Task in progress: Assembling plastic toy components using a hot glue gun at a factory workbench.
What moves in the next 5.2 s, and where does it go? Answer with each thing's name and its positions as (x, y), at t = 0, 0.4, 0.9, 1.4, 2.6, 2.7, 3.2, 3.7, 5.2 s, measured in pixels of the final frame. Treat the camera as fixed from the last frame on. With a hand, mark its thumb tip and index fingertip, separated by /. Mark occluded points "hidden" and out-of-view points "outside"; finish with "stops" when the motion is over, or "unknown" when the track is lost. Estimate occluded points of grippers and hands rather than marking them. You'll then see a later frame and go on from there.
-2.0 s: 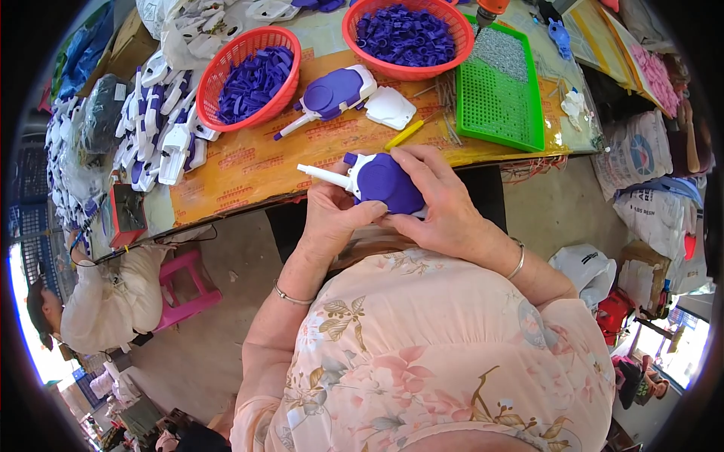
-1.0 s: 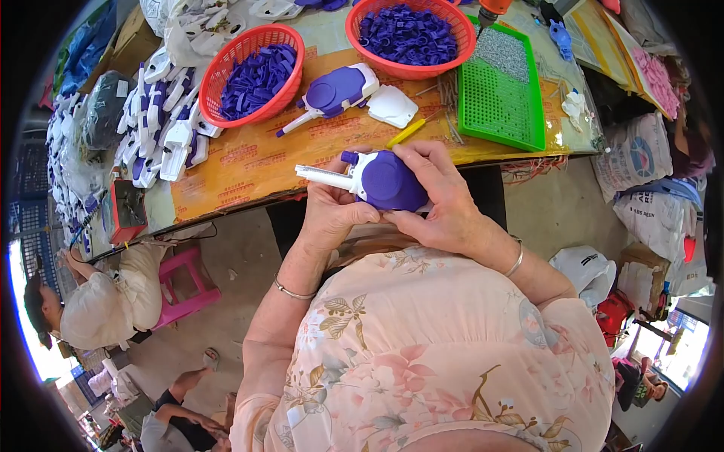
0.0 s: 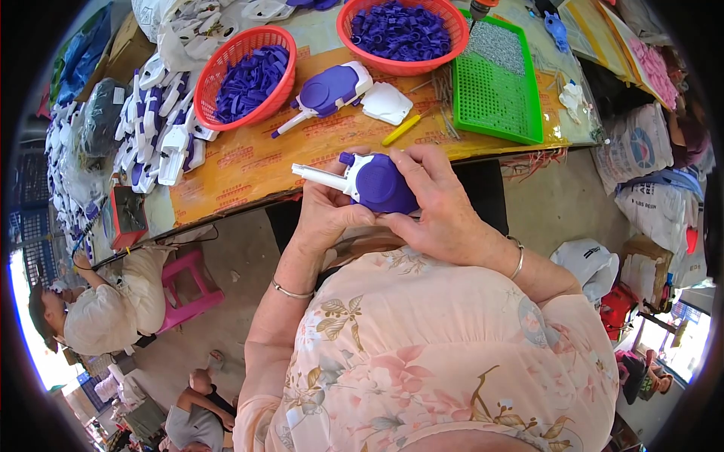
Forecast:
purple and white plastic toy gun body: (379, 183) (376, 186) (381, 186) (387, 176) (385, 175) (385, 175) (384, 175) (395, 170) (383, 180)
left hand: (377, 219)/(366, 150) (380, 211)/(367, 152) (383, 211)/(367, 152) (379, 211)/(363, 155) (358, 185)/(363, 166) (358, 183)/(364, 171) (357, 179)/(364, 175) (364, 191)/(360, 148) (368, 208)/(357, 146)
right hand: (389, 217)/(394, 153) (390, 218)/(395, 159) (388, 216)/(395, 154) (389, 209)/(400, 144) (393, 202)/(401, 142) (393, 202)/(401, 143) (394, 204)/(402, 144) (395, 200)/(403, 143) (393, 211)/(401, 147)

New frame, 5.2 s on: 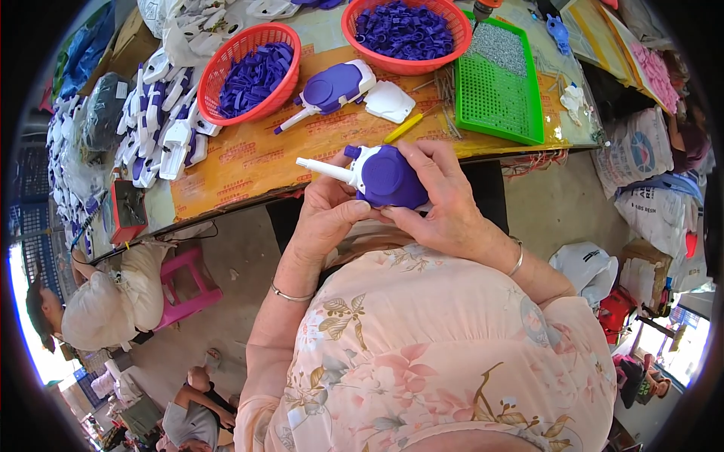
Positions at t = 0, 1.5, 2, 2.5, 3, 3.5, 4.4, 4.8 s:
purple and white plastic toy gun body: (385, 177) (376, 183) (350, 177) (355, 173) (379, 203) (384, 175) (357, 210) (350, 211)
left hand: (369, 205)/(359, 144) (386, 216)/(363, 153) (340, 203)/(322, 144) (353, 200)/(333, 150) (377, 208)/(380, 178) (381, 222)/(367, 183) (339, 175)/(341, 174) (322, 170)/(330, 173)
right hand: (394, 209)/(403, 145) (400, 207)/(390, 158) (394, 192)/(384, 169) (399, 182)/(394, 149) (384, 191)/(378, 184) (408, 165)/(390, 146) (361, 213)/(362, 191) (353, 210)/(349, 191)

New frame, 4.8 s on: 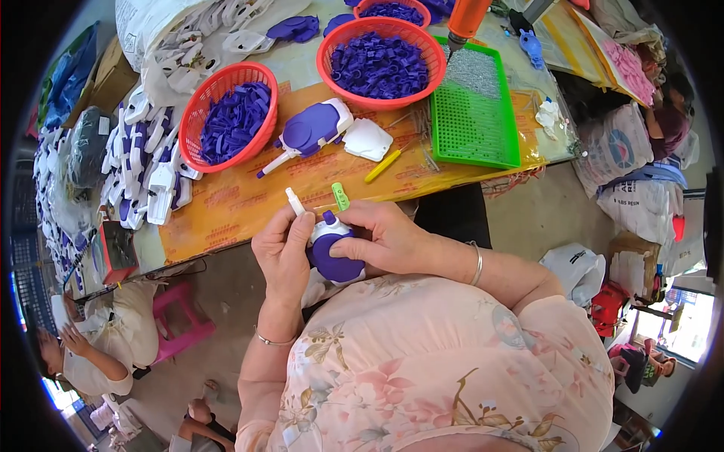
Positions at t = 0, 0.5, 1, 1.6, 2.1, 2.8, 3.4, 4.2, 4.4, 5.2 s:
purple and white plastic toy gun body: (335, 251) (316, 254) (331, 259) (335, 259) (334, 259) (333, 259) (354, 244) (343, 257) stops
left hand: (305, 214)/(313, 215) (283, 208)/(293, 210) (308, 208)/(315, 213) (319, 207)/(325, 205) (312, 206)/(315, 203) (309, 202)/(312, 205) (333, 186)/(337, 190) (326, 199)/(333, 197) stops
right hand: (337, 251)/(333, 232) (412, 133)/(409, 128) (414, 160)/(415, 157) (398, 145)/(399, 140) (351, 140)/(349, 135) (353, 154)/(353, 148) (345, 135)/(346, 131) (316, 165)/(311, 169) (318, 169)/(313, 172) (321, 172)/(317, 175)

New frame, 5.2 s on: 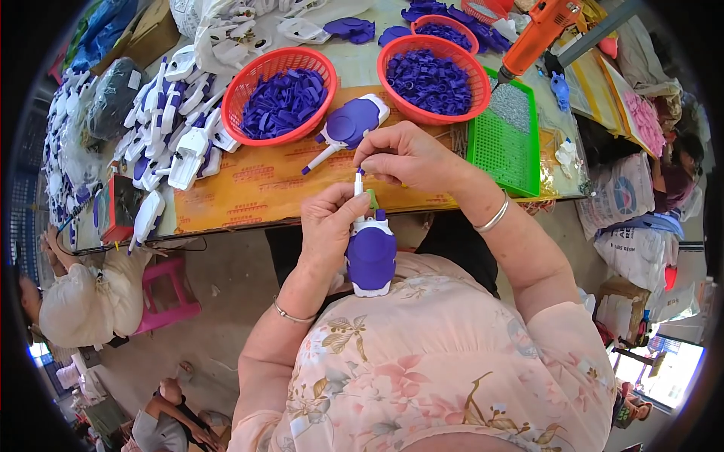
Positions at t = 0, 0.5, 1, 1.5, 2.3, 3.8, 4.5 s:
purple and white plastic toy gun body: (371, 257) (375, 260) (374, 263) (365, 251) (358, 187) (368, 194) (377, 182)
small purple nozzle cap: (361, 171) (366, 178) (354, 175) (342, 172) (298, 145) (310, 138) (312, 135)
orange electric screwdriver: (539, 34) (539, 34) (539, 34) (539, 34) (539, 34) (533, 31) (542, 83)
left hand: (368, 196)/(372, 196) (373, 200)/(377, 200) (372, 204)/(374, 203) (349, 188)/(354, 187) (349, 201)/(345, 167) (360, 195)/(354, 170) (369, 178)/(359, 162)
right hand: (366, 168)/(361, 171) (364, 174)/(361, 179) (362, 183)/(367, 191) (386, 186)/(371, 159) (379, 219)/(378, 187) (522, 36)/(529, 13) (537, 112)/(489, 66)

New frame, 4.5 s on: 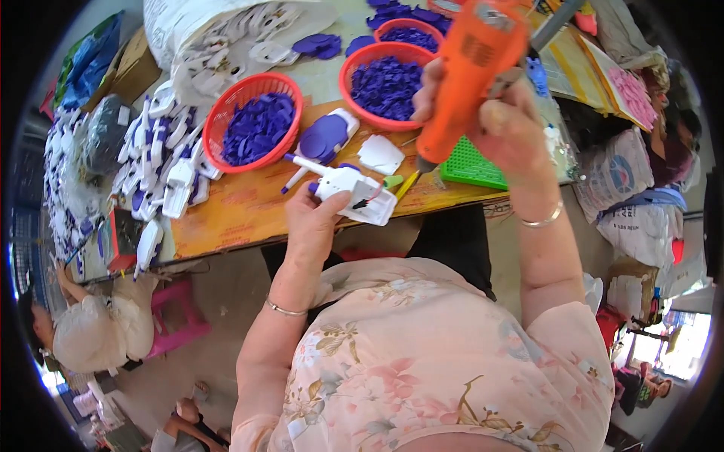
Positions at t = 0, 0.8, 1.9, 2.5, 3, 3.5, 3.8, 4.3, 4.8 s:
purple and white plastic toy gun body: (355, 194) (395, 176) (354, 192) (369, 194) (370, 192) (373, 185) (383, 174) (379, 180) (380, 181)
orange electric screwdriver: (471, 77) (512, 118) (398, 75) (364, 88) (360, 89) (459, 113) (477, 114) stops
left hand: (346, 192)/(337, 177) (406, 175)/(409, 140) (335, 199)/(312, 188) (358, 202)/(343, 170) (363, 204)/(345, 172) (336, 201)/(360, 171) (346, 193)/(360, 170) (345, 191)/(354, 181) (353, 201)/(360, 170)
right hand: (486, 107)/(434, 67) (537, 107)/(467, 158) (389, 123)/(363, 90) (317, 151)/(333, 104) (320, 150)/(332, 106) (419, 158)/(430, 115) (441, 154)/(441, 116) (433, 151)/(440, 119) (431, 155)/(436, 122)

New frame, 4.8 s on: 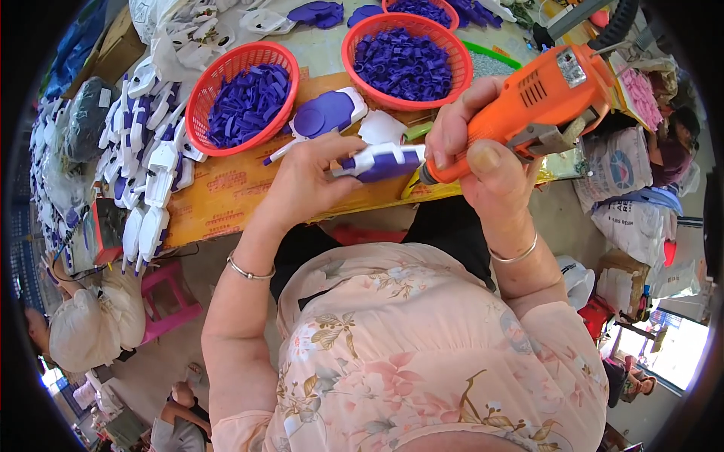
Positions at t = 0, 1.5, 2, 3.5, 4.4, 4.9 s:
purple and white plastic toy gun body: (382, 163) (374, 176) hidden (376, 168) stops
orange electric screwdriver: (523, 111) (399, 67) (378, 106) (558, 98) (555, 114) (577, 101)
left hand: (352, 183)/(361, 150) (372, 194)/(358, 157) (373, 189)/(359, 160) (376, 185)/(374, 154) (375, 185)/(368, 148) (364, 197)/(357, 149)
right hand: (454, 146)/(462, 107) (317, 142)/(350, 98) (314, 162)/(328, 142) (522, 96)/(524, 91) (514, 109)/(522, 102) (511, 103)/(523, 89)

